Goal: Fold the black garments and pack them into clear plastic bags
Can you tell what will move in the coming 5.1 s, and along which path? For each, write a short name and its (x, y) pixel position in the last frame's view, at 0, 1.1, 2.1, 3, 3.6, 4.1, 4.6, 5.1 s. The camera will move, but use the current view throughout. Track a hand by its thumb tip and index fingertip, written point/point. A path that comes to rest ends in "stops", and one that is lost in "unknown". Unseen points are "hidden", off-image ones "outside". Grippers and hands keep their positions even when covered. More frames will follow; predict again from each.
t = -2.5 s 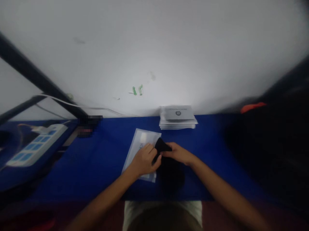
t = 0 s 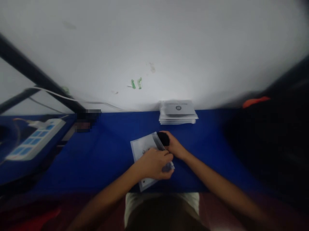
frosted ROCKBROS zip bag: (149, 160) (148, 156) (155, 139) (168, 127) (168, 132) (161, 141) (162, 146) (164, 147)
black garment: (163, 141) (164, 147) (172, 150) (174, 143) (175, 147) hidden hidden hidden
left hand: (172, 171)/(166, 164) (151, 129)/(149, 132) (144, 121)/(142, 118) (164, 144)/(160, 152) (170, 157)/(167, 163) (155, 140)/(155, 137) (158, 133)/(158, 135) (157, 133)/(160, 136)
right hand: (158, 147)/(159, 133) (163, 144)/(159, 136) (165, 137)/(163, 133) (171, 129)/(173, 124) (176, 126)/(172, 127) (165, 143)/(163, 134) (167, 139)/(161, 140) unknown

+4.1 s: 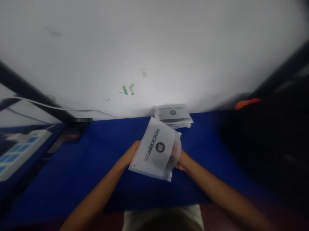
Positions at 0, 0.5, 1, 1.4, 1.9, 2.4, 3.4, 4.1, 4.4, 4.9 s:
frosted ROCKBROS zip bag: (156, 150) (158, 154) (160, 155) (168, 147) (154, 144) (156, 155) (157, 140) (148, 142) (150, 154) (168, 111)
left hand: (150, 148)/(150, 144) (153, 141)/(154, 143) (152, 141)/(156, 143) (162, 151)/(165, 148) (153, 146)/(153, 139) (153, 147)/(155, 144) (155, 156)/(156, 156) (132, 148)/(135, 153) (148, 169)/(151, 175) (165, 173)/(168, 171)
right hand: (161, 151)/(158, 141) (163, 146)/(157, 148) unknown

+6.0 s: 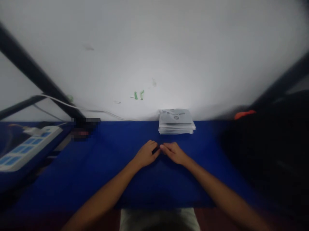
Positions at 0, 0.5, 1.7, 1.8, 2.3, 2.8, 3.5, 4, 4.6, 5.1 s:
frosted ROCKBROS zip bag: (176, 117) (176, 117) (176, 117) (176, 117) (176, 117) (176, 117) (177, 117) (171, 138) (160, 176) (152, 172)
left hand: (161, 150)/(159, 153) (161, 150)/(160, 155) (161, 151)/(160, 155) (162, 151)/(160, 156) (162, 152)/(160, 156) (163, 153)/(161, 155) (163, 154)/(162, 156) (147, 137)/(146, 144) (158, 145)/(158, 150) (154, 141)/(154, 145)
right hand: (162, 145)/(165, 154) (163, 154)/(166, 158) (163, 155)/(166, 158) (163, 155)/(165, 158) (163, 155)/(165, 158) (168, 140)/(169, 142) (184, 128)/(186, 129) unknown

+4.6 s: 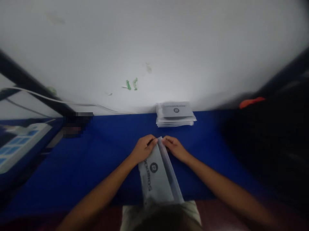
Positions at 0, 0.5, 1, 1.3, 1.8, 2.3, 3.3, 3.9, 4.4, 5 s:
frosted ROCKBROS zip bag: (158, 172) (150, 168) (140, 150) (149, 157) (155, 167) (167, 132) (132, 130) (136, 123) stops
black garment: hidden hidden hidden hidden hidden (179, 135) (164, 147) (162, 153) (166, 159) (159, 154)
left hand: (157, 139)/(156, 144) (152, 135)/(152, 139) (135, 125)/(136, 129) (143, 128)/(142, 133) (152, 135)/(151, 136) (155, 137)/(151, 142) (137, 143)/(137, 135) (131, 135)/(141, 126) (153, 139)/(154, 133) (135, 140)/(133, 139)
right hand: (161, 141)/(163, 146) (157, 145)/(162, 152) (156, 155)/(160, 159) (158, 147)/(156, 145) (154, 160)/(150, 155) (174, 131)/(175, 128) (167, 140)/(164, 132) (165, 148)/(159, 137) (168, 147)/(161, 139) (175, 157)/(166, 142)

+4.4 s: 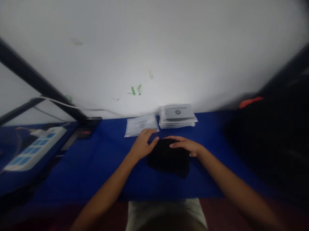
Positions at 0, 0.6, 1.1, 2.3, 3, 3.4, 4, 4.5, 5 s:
black garment: (168, 157) (164, 151) (161, 156) (161, 148) (163, 159) (165, 164) (168, 168) stops
frosted ROCKBROS zip bag: (178, 112) (178, 112) (178, 112) (178, 112) (178, 112) (178, 112) (178, 112) (179, 113) (180, 150)
left hand: (156, 139)/(157, 134) (139, 140)/(137, 139) (129, 152)/(128, 148) (149, 149)/(146, 149) (146, 170)/(147, 171) (156, 166)/(163, 152) (162, 167)/(163, 142) (164, 165)/(164, 141) (147, 132)/(151, 133)
right hand: (170, 146)/(164, 139) (177, 155)/(168, 143) (177, 150)/(177, 140) (178, 151)/(178, 147) (180, 156)/(184, 159) (177, 140)/(179, 139) (190, 120)/(187, 123) (189, 119)/(191, 121) (182, 128)/(177, 132)

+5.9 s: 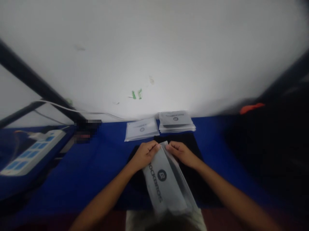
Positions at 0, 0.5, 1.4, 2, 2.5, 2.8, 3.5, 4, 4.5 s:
frosted ROCKBROS zip bag: (168, 180) (151, 159) (166, 167) (171, 134) (161, 127) (139, 121) (143, 126) stops
black garment: hidden hidden hidden (184, 143) (170, 149) (169, 159) (173, 159) (175, 154) (186, 157)
left hand: (160, 145)/(158, 152) (141, 133)/(140, 139) (155, 140)/(155, 145) (156, 145)/(156, 149) (150, 141)/(150, 143) (125, 127)/(124, 132) (145, 132)/(145, 131) (174, 156)/(170, 148) (184, 157)/(181, 158)
right hand: (166, 146)/(172, 154) (164, 157)/(171, 162) (165, 168)/(159, 160) (178, 135)/(177, 132) (173, 142)/(172, 138) (171, 163)/(166, 156) (176, 161)/(166, 148) (181, 150)/(176, 145) (182, 135)/(178, 144)

